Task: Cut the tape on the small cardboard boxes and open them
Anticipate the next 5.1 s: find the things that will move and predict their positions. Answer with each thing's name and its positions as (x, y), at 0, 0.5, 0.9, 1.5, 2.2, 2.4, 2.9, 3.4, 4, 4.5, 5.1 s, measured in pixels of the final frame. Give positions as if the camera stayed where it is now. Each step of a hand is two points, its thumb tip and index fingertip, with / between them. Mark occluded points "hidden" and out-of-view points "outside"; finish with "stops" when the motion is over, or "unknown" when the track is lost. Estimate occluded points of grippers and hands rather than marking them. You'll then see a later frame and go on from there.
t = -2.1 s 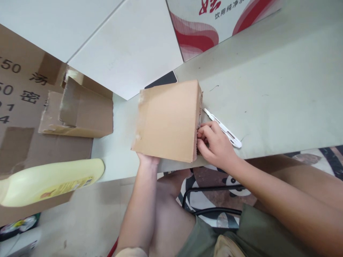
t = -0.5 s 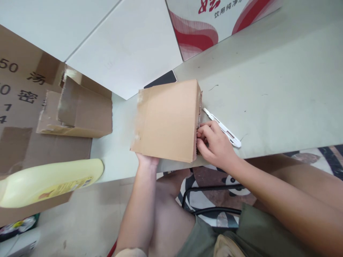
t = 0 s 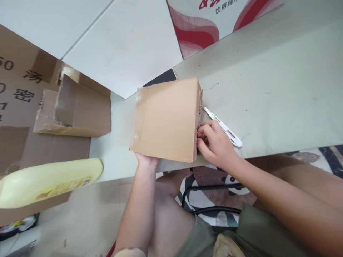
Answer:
small brown cardboard box: (167, 120) (167, 120) (168, 120) (167, 120) (167, 121) (167, 121) (167, 121) (166, 121) (162, 123) (169, 117) (171, 109)
left hand: (136, 132)/(146, 124) (136, 132)/(147, 125) (136, 132)/(146, 124) (136, 132)/(147, 125) (135, 133)/(146, 129) (135, 133)/(146, 129) (136, 132)/(146, 130) (133, 134)/(147, 127) (131, 140)/(134, 130) (144, 148)/(147, 131) (183, 145)/(145, 130)

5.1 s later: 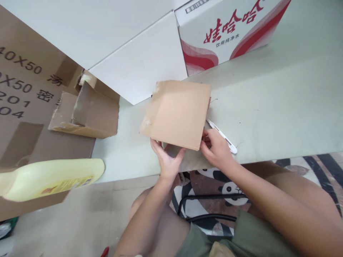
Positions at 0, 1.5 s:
left hand: (186, 149)/(154, 134) (155, 148)/(140, 124)
right hand: (201, 141)/(200, 139) (213, 138)/(212, 144)

